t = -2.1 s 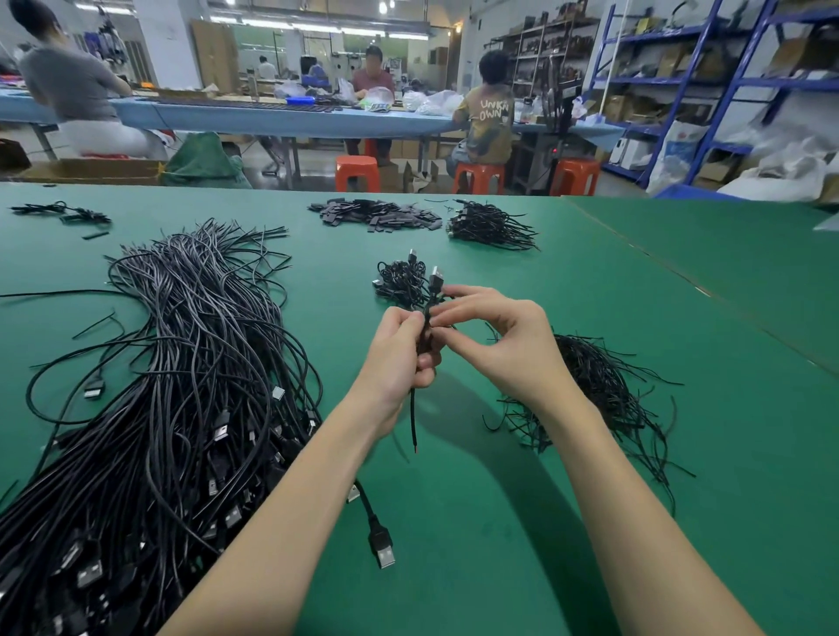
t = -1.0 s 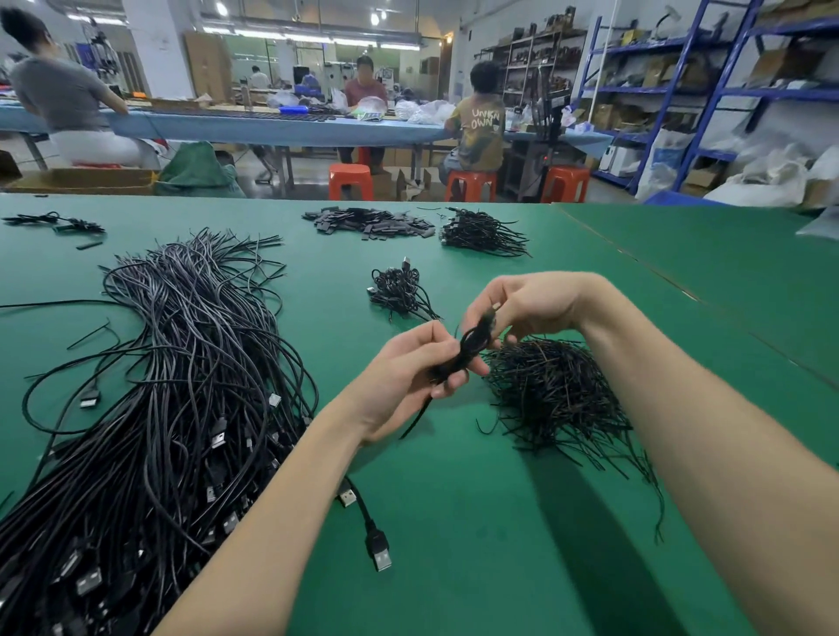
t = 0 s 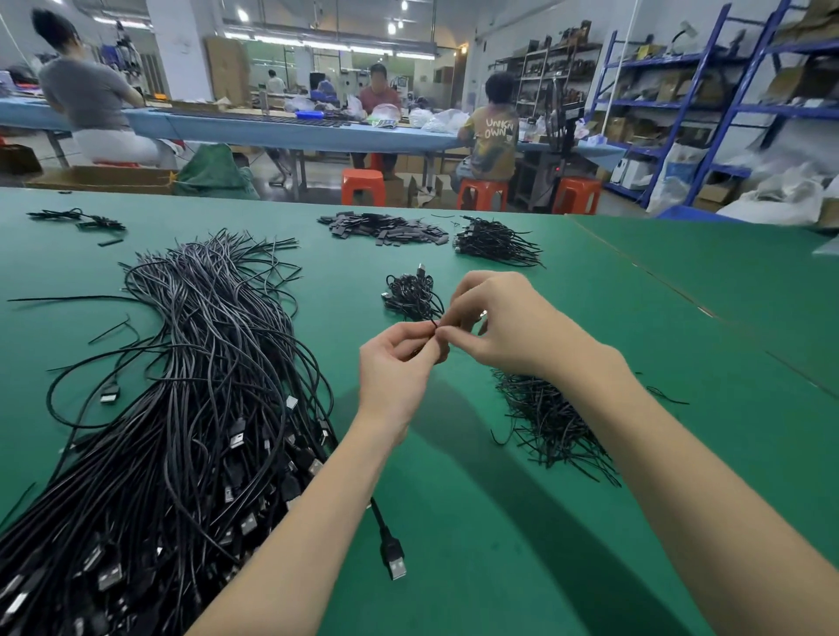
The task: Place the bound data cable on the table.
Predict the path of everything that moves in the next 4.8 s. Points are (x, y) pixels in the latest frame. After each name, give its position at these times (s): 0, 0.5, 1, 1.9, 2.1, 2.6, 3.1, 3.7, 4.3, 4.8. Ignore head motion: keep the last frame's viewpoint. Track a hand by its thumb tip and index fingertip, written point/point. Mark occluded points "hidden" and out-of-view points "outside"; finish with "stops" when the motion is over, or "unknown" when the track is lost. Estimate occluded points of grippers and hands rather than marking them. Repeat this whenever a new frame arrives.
black USB data cable: (437, 341) (419, 344) (431, 330) (421, 328) (427, 327) (427, 321) (434, 323) (437, 318) (433, 320) (428, 327)
left hand: (441, 340)/(438, 334) (432, 335)/(437, 327) (431, 318)/(431, 315) (427, 328)/(425, 309) (432, 332)/(428, 315) (431, 332)/(423, 314) (434, 327)/(429, 310) (435, 327)/(429, 310) (433, 328)/(426, 313) (431, 331)/(426, 317)
right hand: (439, 333)/(439, 336) (434, 319)/(436, 324) (441, 313)/(444, 313) (438, 343)/(442, 320) (445, 330)/(443, 333) (450, 339)/(448, 323) (442, 331)/(441, 335) (444, 328)/(447, 334) (442, 333)/(444, 340) (447, 332)/(443, 348)

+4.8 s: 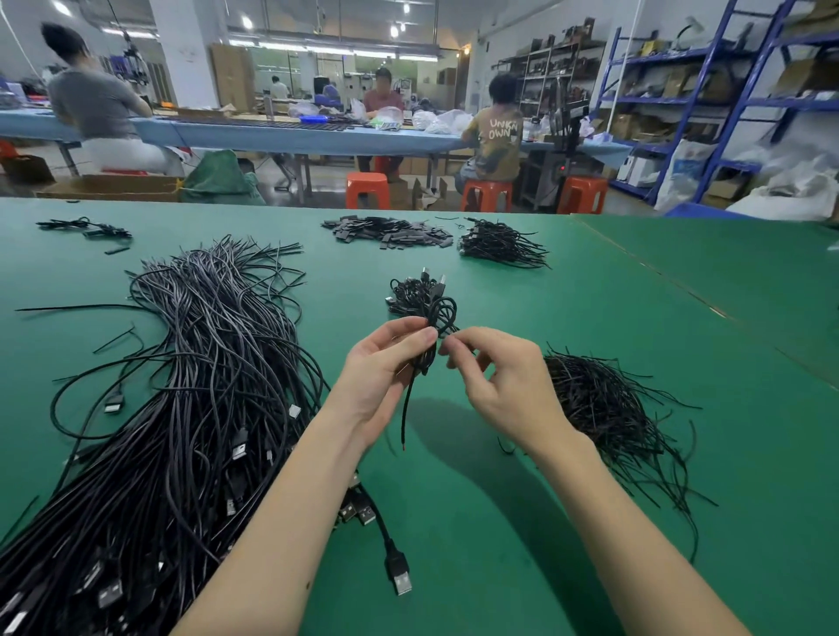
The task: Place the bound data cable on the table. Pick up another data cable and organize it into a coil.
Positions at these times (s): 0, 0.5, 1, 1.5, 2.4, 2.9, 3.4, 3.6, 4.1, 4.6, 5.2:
black USB data cable: (430, 334) (435, 333) (419, 343) (421, 300) (427, 308) stops
black USB data cable: (389, 545) (389, 545) (389, 545) (389, 545) (389, 545) (401, 517) (458, 369) (492, 356) (448, 353) (432, 370) (431, 375)
thin black zip tie: (442, 338) (446, 342) (417, 358) hidden hidden hidden hidden hidden hidden hidden hidden
left hand: (433, 338)/(428, 323) (437, 347)/(428, 326) (416, 332)/(412, 332) (421, 363)/(416, 370) (390, 327)/(403, 350) (400, 362)/(400, 372) (445, 347)/(447, 380) (505, 346)/(504, 371) (417, 288)/(430, 309) (397, 281)/(396, 309) (348, 278)/(375, 295)
right hand: (450, 339)/(447, 355) (448, 345)/(458, 353) (415, 370)/(429, 366) (436, 300)/(424, 299) (405, 415)/(405, 428) (396, 543)/(414, 509) (479, 343)/(477, 342) (477, 295)/(478, 317) (429, 355)/(403, 356) (435, 348)/(398, 356) (498, 419)/(465, 427)

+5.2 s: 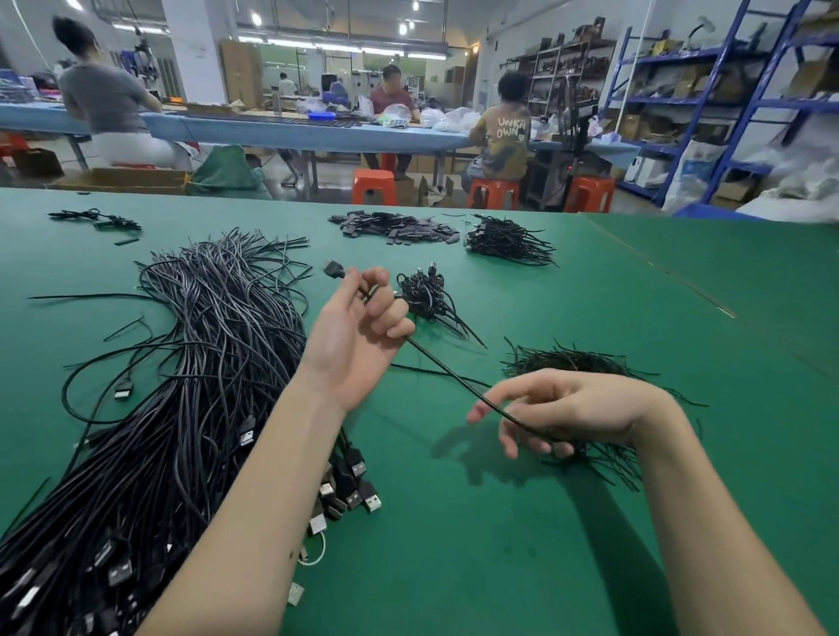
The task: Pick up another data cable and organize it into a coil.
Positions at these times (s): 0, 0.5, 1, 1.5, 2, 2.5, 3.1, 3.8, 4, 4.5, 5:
black USB data cable: (439, 365) (427, 361) (424, 342) (428, 375) (420, 343) (424, 338) (428, 342) (401, 330) (405, 330) (422, 337) (428, 341)
left hand: (358, 268)/(385, 285) (367, 264)/(412, 261) (418, 302)/(468, 326) (445, 333)/(482, 385) (398, 297)/(450, 314) (412, 295)/(464, 308) (424, 310)/(458, 338) (383, 284)/(403, 305) (387, 282)/(403, 310) (412, 290)/(411, 332) (423, 292)/(415, 342)
right hand: (505, 409)/(472, 417) (482, 387)/(468, 398) (457, 355)/(450, 367) (467, 351)/(461, 327) (447, 393)/(454, 381) (438, 404)/(455, 405) (472, 326)/(458, 330) (455, 378)/(452, 378) (447, 380)/(446, 369) (425, 367)/(420, 348) (434, 346)/(443, 341)

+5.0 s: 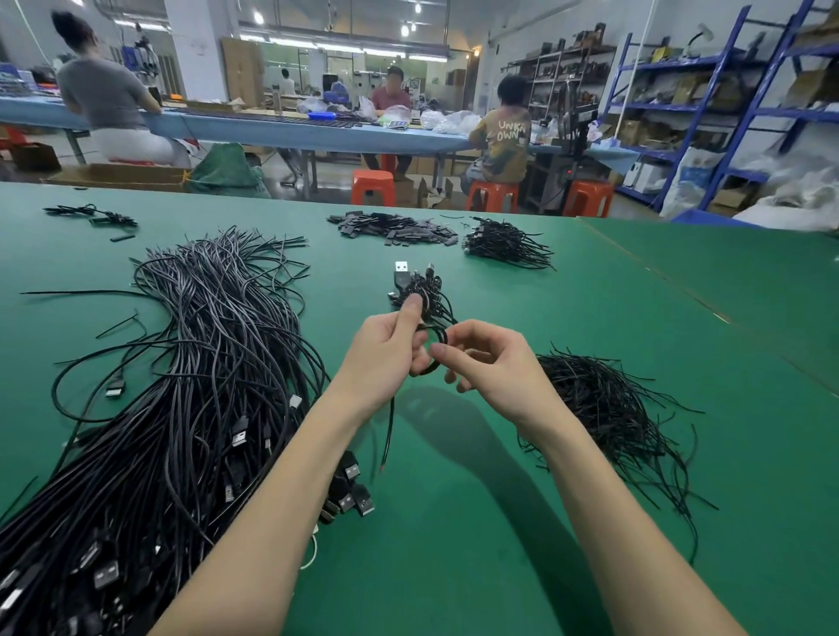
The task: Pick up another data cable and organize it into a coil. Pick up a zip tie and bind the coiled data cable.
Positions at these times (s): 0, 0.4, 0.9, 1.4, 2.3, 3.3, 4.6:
black USB data cable: (425, 344) (427, 352) (441, 352) (452, 344) (447, 340) (438, 344) (444, 338)
left hand: (420, 294)/(411, 345) (420, 299)/(417, 352) (436, 328)/(446, 349) (441, 344)/(460, 341) (449, 346)/(461, 362) (430, 344)/(426, 349) (438, 349)/(434, 353)
right hand: (431, 348)/(440, 344) (429, 343)/(443, 345) (461, 325)/(467, 330) (460, 328)/(469, 329) (454, 321)/(457, 327) (518, 420)/(518, 408) (451, 348)/(429, 333)

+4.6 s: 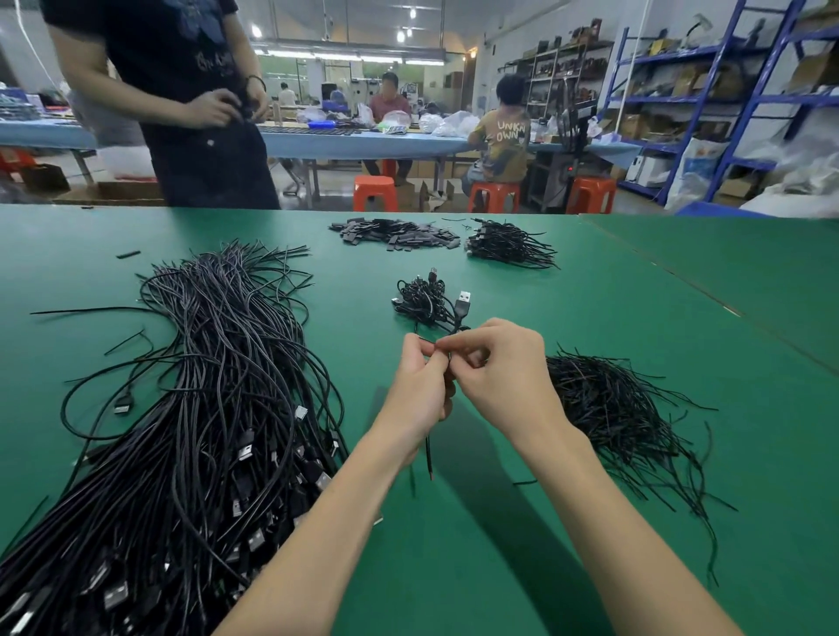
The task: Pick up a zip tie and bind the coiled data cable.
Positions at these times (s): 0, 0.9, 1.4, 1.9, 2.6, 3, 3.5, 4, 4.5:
black USB data cable: (447, 344) (442, 344) (444, 351) (442, 349) (444, 346) (440, 343) (467, 354) (447, 363) (434, 369)
thin black zip tie: (438, 349) (443, 351) (444, 359) (446, 366) (455, 370) (447, 368) (455, 346) (444, 346) (448, 346)
left hand: (441, 355)/(438, 360) (429, 337)/(429, 356) (429, 338)/(430, 357) (428, 342)/(429, 359) (434, 338)/(428, 354) (425, 344)/(425, 357) (456, 357)/(444, 369) (450, 360)/(446, 369) (446, 362)/(447, 361)
right hand: (455, 353)/(432, 340) (451, 356)/(442, 353) (447, 365)/(444, 364) (447, 367)/(441, 378) (484, 353)/(472, 359) (445, 374)/(451, 373) (478, 358)/(466, 347) (460, 344)/(440, 327) (453, 348)/(451, 352)

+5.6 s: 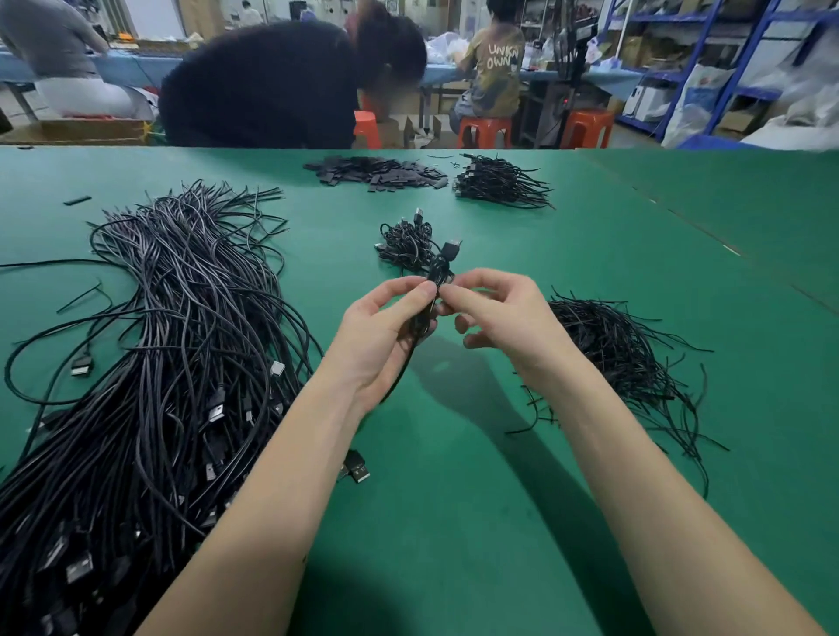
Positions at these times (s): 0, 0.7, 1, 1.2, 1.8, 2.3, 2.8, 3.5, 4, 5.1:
black USB data cable: (431, 295) (429, 288) (420, 292) (422, 300) (433, 293) (414, 314) (421, 319) (414, 303) (421, 306) (424, 304)
thin black zip tie: (438, 290) (436, 284) (435, 288) (430, 288) (436, 284) (430, 298) (429, 306) (423, 291) (431, 299) (428, 304)
left hand: (432, 292)/(428, 284) (429, 288)/(425, 282) (423, 285)/(416, 283) (424, 287)/(422, 285) (434, 290)/(420, 286) (422, 302)/(418, 299) (427, 306)/(420, 306) (419, 291)/(407, 291) (424, 300)/(411, 299) (424, 300)/(416, 299)
right hand: (443, 291)/(445, 292) (433, 293)/(440, 298) (446, 301)/(436, 277) (434, 295)/(436, 283) (436, 285)/(439, 294) (449, 303)/(431, 292) (434, 306)/(436, 305) (442, 297)/(434, 288) (441, 299)/(438, 297) (431, 304)/(433, 303)

